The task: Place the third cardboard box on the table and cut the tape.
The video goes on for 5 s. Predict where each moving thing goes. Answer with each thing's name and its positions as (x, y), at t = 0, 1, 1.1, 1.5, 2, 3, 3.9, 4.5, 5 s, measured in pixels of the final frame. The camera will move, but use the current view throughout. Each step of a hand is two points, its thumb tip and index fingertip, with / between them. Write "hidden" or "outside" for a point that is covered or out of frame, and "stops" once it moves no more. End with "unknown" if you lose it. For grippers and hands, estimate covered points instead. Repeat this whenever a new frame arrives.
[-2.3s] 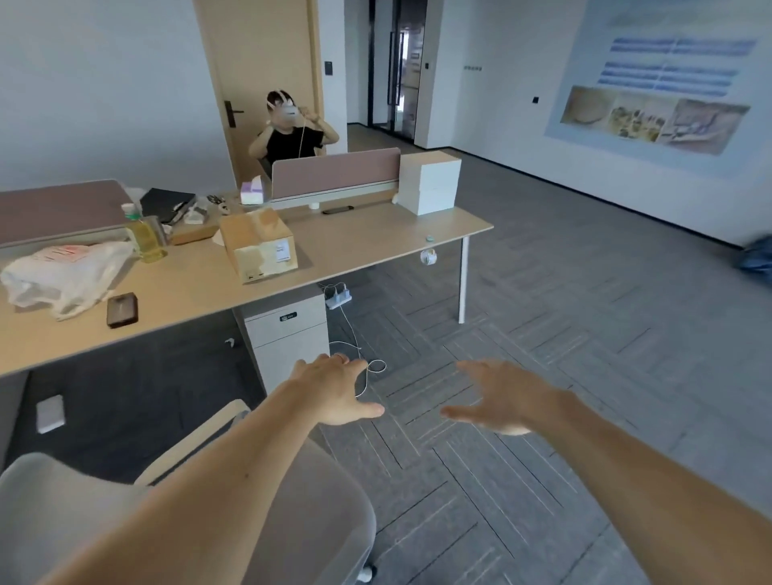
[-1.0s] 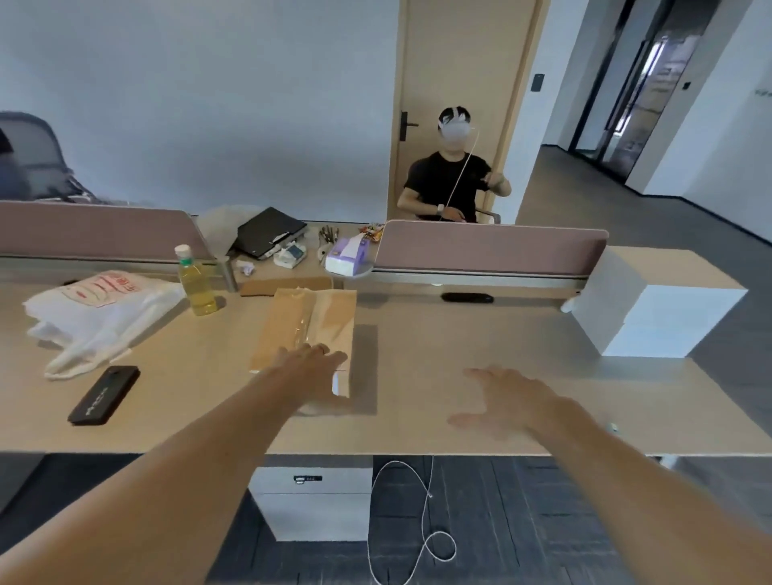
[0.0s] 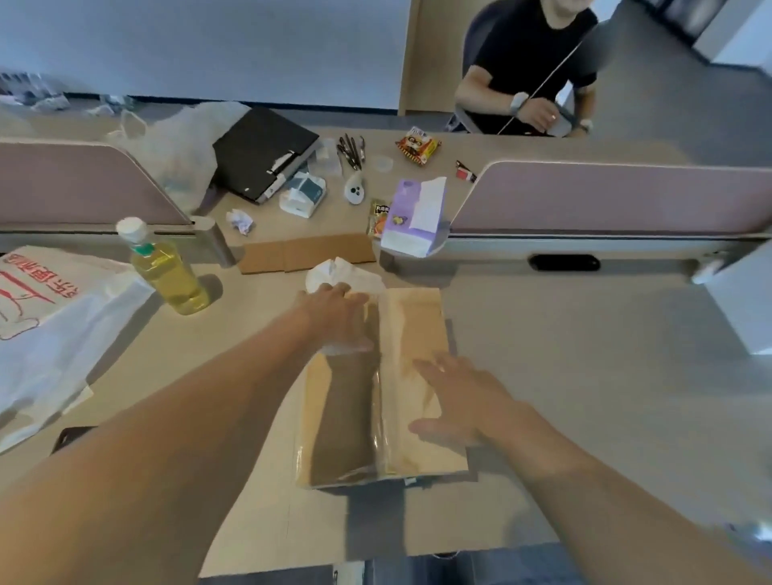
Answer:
taped brown cardboard box: (380, 386) (376, 394) (389, 400) (519, 401) (629, 401) (649, 397) (657, 397) (653, 408) (658, 411)
small light-blue box cutter: (761, 532) (761, 532) (761, 532) (761, 532) (761, 532) (761, 532) (767, 465) outside (762, 394)
left hand: (374, 343)/(367, 293) (353, 355)/(342, 304) (368, 365)/(353, 310) (513, 378)/(477, 325) (661, 413)/(603, 342) outside/(746, 341) outside/(749, 342) (771, 400)/outside outside/(762, 366)
right hand: (410, 422)/(414, 355) (433, 436)/(456, 364) (450, 442)/(474, 365) (615, 417)/(610, 379) (748, 432)/(731, 378) outside outside outside outside

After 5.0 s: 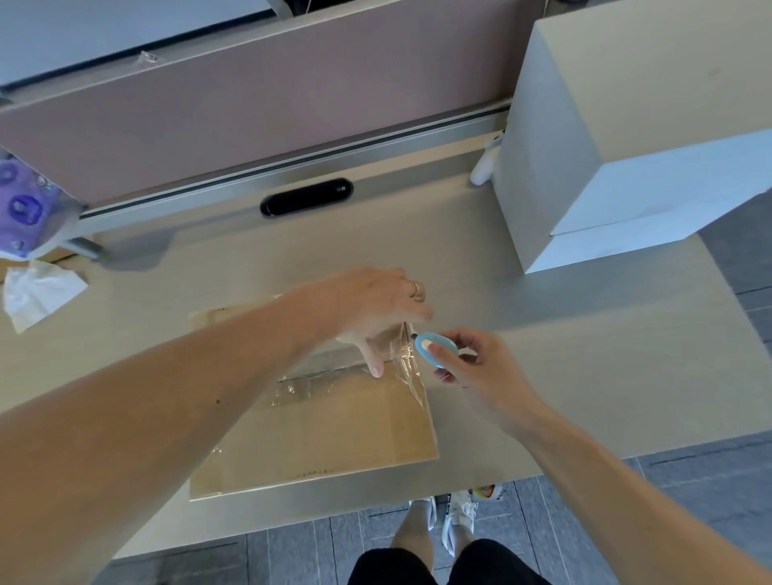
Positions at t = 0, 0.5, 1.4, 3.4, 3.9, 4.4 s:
small light-blue box cutter: (435, 349) (434, 348) (432, 333) (450, 380) (443, 369) (441, 372)
left hand: (404, 363)/(408, 319) (382, 370)/(400, 320) (383, 371)/(403, 320) unknown
right hand: (427, 344)/(427, 346) (425, 341)/(424, 344) (424, 335)/(423, 324) (444, 392)/(451, 370) (438, 370)/(449, 357) (430, 378)/(430, 364)

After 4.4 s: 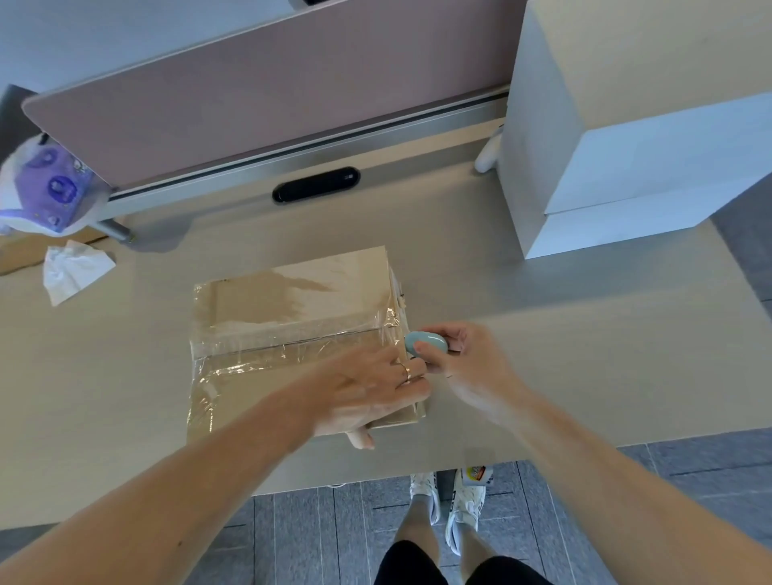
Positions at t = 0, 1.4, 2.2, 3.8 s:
taped brown cardboard box: (302, 345) (250, 358) (274, 366) (304, 364)
small light-blue box cutter: (426, 344) (162, 347) (176, 360) (165, 366)
left hand: (359, 458)/(401, 384) (153, 349)/(163, 347) (164, 363)/(175, 351) (167, 362)/(174, 356)
right hand: (413, 346)/(415, 334) (203, 300)/(213, 307) (159, 321)/(183, 320) (154, 324)/(202, 319)

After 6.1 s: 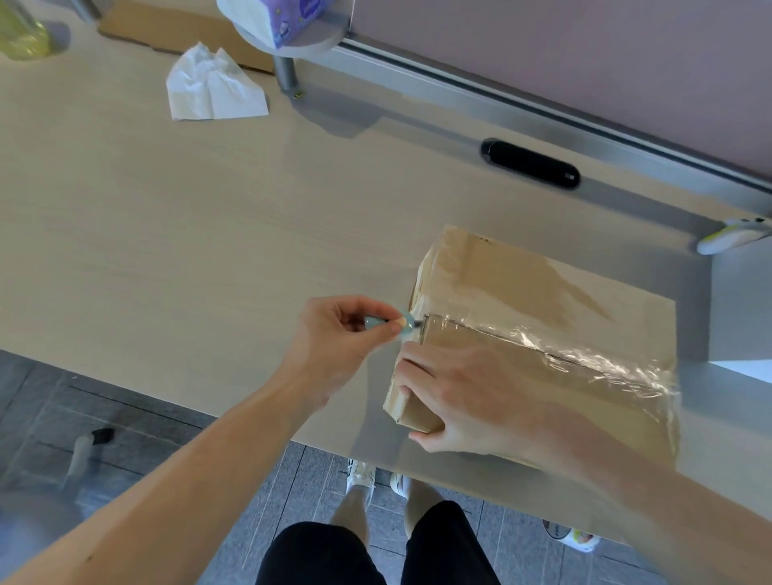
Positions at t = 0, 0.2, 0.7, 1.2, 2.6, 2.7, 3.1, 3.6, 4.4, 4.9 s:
taped brown cardboard box: (539, 356) (542, 357) (541, 363) (541, 363) (551, 358) (558, 361) (561, 363) (559, 364) stops
small light-blue box cutter: (392, 323) (401, 316) (375, 319) (540, 320) (630, 387) (654, 386) (631, 362) (635, 383) (556, 358) (418, 311)
left hand: (401, 323)/(397, 318) (409, 318)/(405, 312) (397, 337)/(387, 325) (590, 335)/(599, 333) (686, 402)/(695, 402) (724, 403)/(716, 403) (714, 379)/(723, 373) (688, 398)/(714, 396) (592, 357)/(615, 357) (401, 335)/(455, 326)
right hand: (411, 406)/(403, 373) (415, 443)/(419, 394) (470, 426)/(474, 368) (682, 412)/(685, 420) (686, 404)/(671, 423) (689, 406)/(698, 452) (696, 403)/(684, 417) (687, 402)/(683, 420) (689, 406)/(673, 411) (688, 409)/(685, 415)

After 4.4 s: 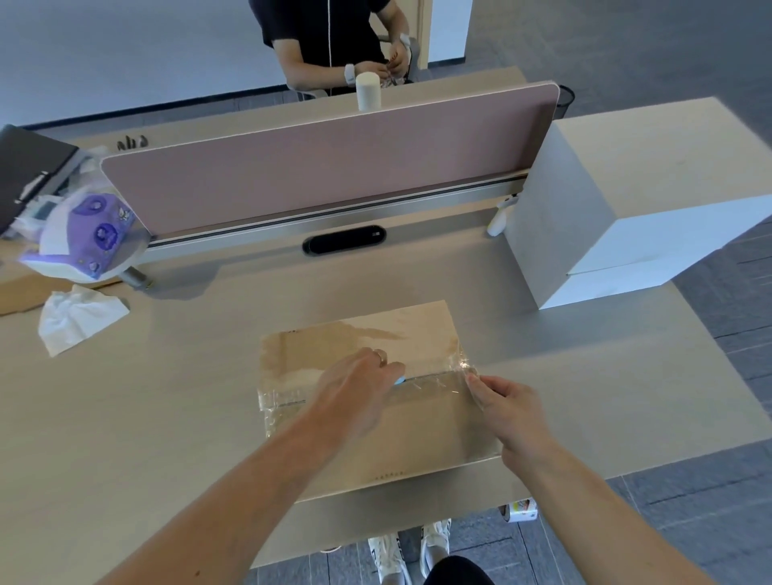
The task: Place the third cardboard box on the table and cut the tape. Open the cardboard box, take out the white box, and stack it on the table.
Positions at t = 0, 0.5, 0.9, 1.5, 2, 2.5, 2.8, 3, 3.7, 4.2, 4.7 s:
taped brown cardboard box: (372, 396) (372, 397) (372, 398) (367, 408) (395, 406) (405, 399) (402, 398) (398, 403) (394, 457) (383, 432) (373, 416)
small light-blue box cutter: (397, 380) (271, 408) (254, 396) (470, 396) (537, 457) (519, 456) stops
left hand: (378, 378)/(398, 367) (237, 441)/(268, 414) (241, 404)/(254, 387) (476, 434)/(463, 388) (455, 482)/(424, 367) (457, 484)/(426, 365) (454, 482)/(426, 364) (452, 483)/(425, 368) (351, 542)/(343, 492) (351, 492)/(346, 484) (346, 403)/(327, 348)
right hand: (465, 372)/(460, 381) (460, 376)/(461, 381) (459, 377)/(467, 383) (471, 389)/(460, 400) (538, 459)/(551, 454) (524, 455)/(538, 457) (524, 446)/(542, 444) (513, 403)/(514, 415) (477, 507)/(459, 471) (463, 470)/(473, 462) (409, 388)/(414, 331)

